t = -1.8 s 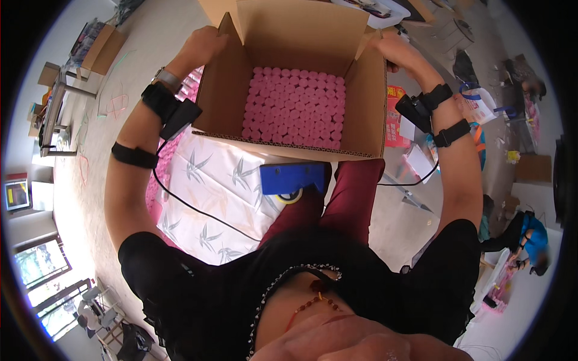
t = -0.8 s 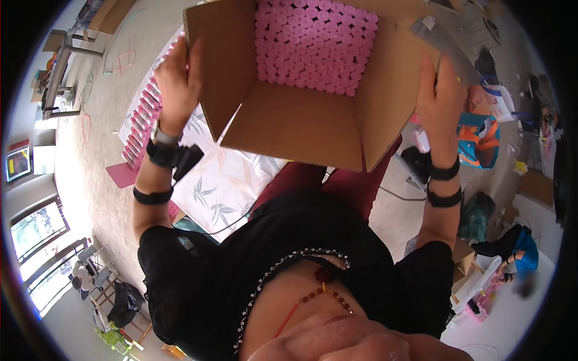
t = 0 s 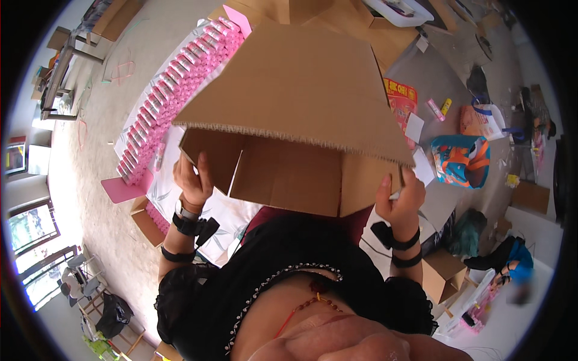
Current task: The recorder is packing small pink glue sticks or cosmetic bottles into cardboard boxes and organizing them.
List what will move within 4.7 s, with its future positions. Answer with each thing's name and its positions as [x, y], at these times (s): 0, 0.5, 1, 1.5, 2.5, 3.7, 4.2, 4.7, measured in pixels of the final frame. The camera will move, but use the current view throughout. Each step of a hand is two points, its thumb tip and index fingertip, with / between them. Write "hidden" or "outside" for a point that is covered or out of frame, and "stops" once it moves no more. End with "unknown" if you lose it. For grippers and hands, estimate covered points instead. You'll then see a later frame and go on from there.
open cardboard box of pink glue sticks: [296, 117] [300, 112] [300, 118] hidden hidden [294, 132] [294, 106] [297, 107]
closed brown cardboard box: [294, 7] [294, 7] outside outside outside stops
left hand: [201, 153]/[199, 141] [209, 172]/[204, 159] [223, 197]/[213, 184] unknown
right hand: [388, 175]/[400, 157] outside outside outside outside outside [307, 41]/[311, 34] [317, 48]/[312, 32]

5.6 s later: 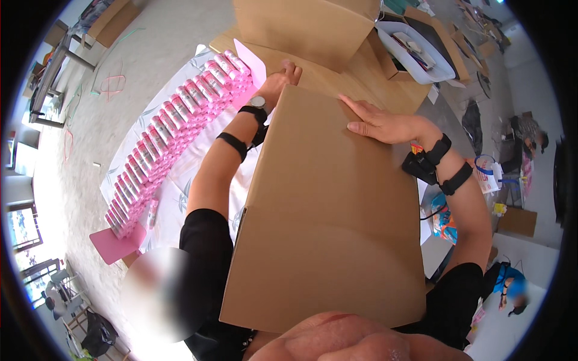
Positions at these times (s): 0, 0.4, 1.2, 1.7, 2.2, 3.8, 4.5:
open cardboard box of pink glue sticks: [330, 199] [327, 188] [333, 185] [338, 183] [351, 167] [293, 195] [294, 198]
pink glue stick: [286, 66] [263, 79] [178, 220] [172, 217] [169, 213] [163, 228] [163, 228]
pink glue stick: [152, 214] [152, 214] [152, 214] [152, 213] [159, 213] [154, 228] [154, 228]
left hand: [287, 84]/[285, 74] [239, 84]/[240, 78] [181, 230]/[177, 230] [170, 214]/[148, 214] [178, 215]/[158, 212] [231, 240]/[224, 222] [224, 250]/[221, 235]
right hand: [350, 127]/[343, 96] [348, 124]/[340, 92] [397, 175]/[389, 143] [430, 214]/[424, 187] [438, 197]/[431, 185] [374, 273]/[400, 256] [366, 275]/[401, 261]

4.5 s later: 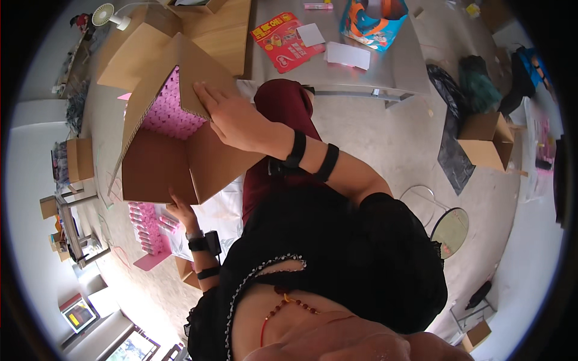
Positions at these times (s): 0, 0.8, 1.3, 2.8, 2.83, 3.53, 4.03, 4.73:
open cardboard box of pink glue sticks: [179, 126] [191, 150] [195, 139] [191, 115] stops
pink glue stick: [317, 6] [318, 3] [313, 9] [148, 276] [148, 274] [163, 243] [167, 239] [195, 214]
left hand: [169, 189]/[172, 185] [182, 217]/[179, 214] [185, 210]/[190, 215] [175, 229]/[166, 224] [175, 228]/[166, 223] [183, 210]/[181, 206] [184, 210]/[181, 204] [206, 217]/[206, 211]
right hand: [212, 119]/[199, 84] [302, 12]/[304, 6] [315, 15]/[316, 14] [169, 222]/[156, 208] [170, 221]/[157, 207] [184, 209]/[176, 197] [189, 209]/[183, 196] [212, 207]/[200, 192]

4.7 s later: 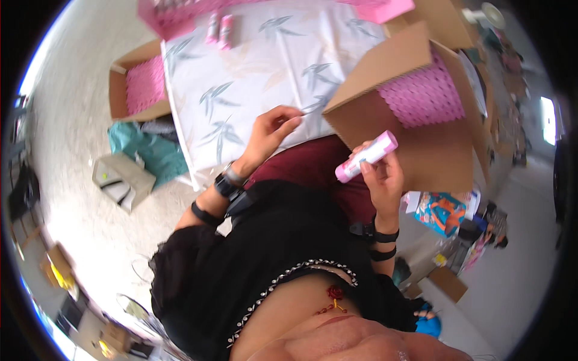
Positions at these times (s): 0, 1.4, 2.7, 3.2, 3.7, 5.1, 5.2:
pink glue stick: [366, 156] [439, 160] [456, 241] [266, 129] [282, 87] [283, 95] [283, 95]
yellow glue stick: hidden hidden [454, 233] [220, 110] [228, 93] [304, 146] [310, 149]
yellow glue stick cap: hidden hidden [461, 239] [205, 84] [215, 77] [238, 84] [239, 85]
left hand: [299, 122]/[302, 117] [221, 106]/[220, 107] [447, 238]/[479, 198] [210, 116]/[225, 96] [225, 96]/[227, 87] [263, 90]/[253, 81] [278, 91]/[266, 81]
right hand: [360, 164]/[367, 140] [443, 158]/[440, 162] [466, 255]/[463, 233] [277, 128]/[258, 124] [278, 94]/[289, 87] [301, 156]/[300, 136] [308, 160]/[306, 140]

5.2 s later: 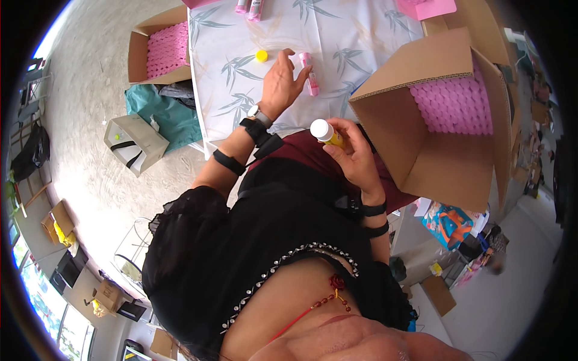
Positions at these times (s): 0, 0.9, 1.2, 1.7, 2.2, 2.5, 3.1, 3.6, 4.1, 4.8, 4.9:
pink glue stick: [309, 73] [330, 72] [373, 87] [375, 96] [411, 112] [427, 123] [448, 142] [469, 161] [459, 173] [449, 176] [449, 175]
yellow glue stick: [329, 134] [381, 138] [411, 141] [420, 143] [406, 133] [421, 128] [399, 113] [411, 134] stops
left hand: [304, 69]/[292, 56] [316, 75]/[331, 74] [347, 84]/[368, 85] [368, 101]/[380, 77] [396, 110]/[401, 103] [404, 122]/[402, 100] [398, 115]/[405, 94] [415, 151]/[420, 124] stops
right hand: [325, 146]/[327, 124] [376, 149]/[379, 124] [404, 148]/[405, 124] [423, 152]/[417, 132] [405, 150]/[403, 116] [416, 140]/[417, 114] [435, 145]/[441, 133] [459, 156]/[487, 159] [441, 153]/[470, 160] [426, 152]/[462, 170] [425, 151]/[461, 169]

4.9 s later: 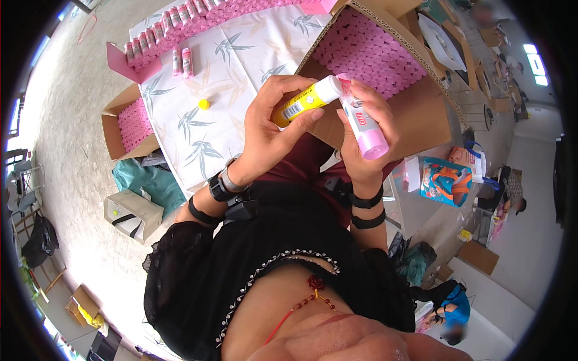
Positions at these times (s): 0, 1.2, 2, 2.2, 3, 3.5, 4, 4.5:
pink glue stick: [360, 116] [349, 104] [341, 102] [340, 103] [336, 115] [351, 100] [348, 91] [341, 98]
yellow glue stick: [308, 100] [302, 112] [296, 113] [296, 111] [288, 105] [248, 80] [226, 80] [226, 80]
left hand: [320, 115]/[312, 87] [317, 127]/[310, 96] [314, 128]/[306, 96] [312, 125]/[305, 95] [305, 116]/[296, 92] [256, 86]/[246, 74] [228, 83]/[212, 71] [325, 113]/[326, 80]
right hand: [337, 111]/[365, 102] [330, 103]/[347, 93] [324, 105]/[340, 92] [323, 107]/[338, 94] [320, 117]/[331, 102] [334, 106]/[354, 87] [345, 98]/[353, 76] [337, 106]/[348, 85]

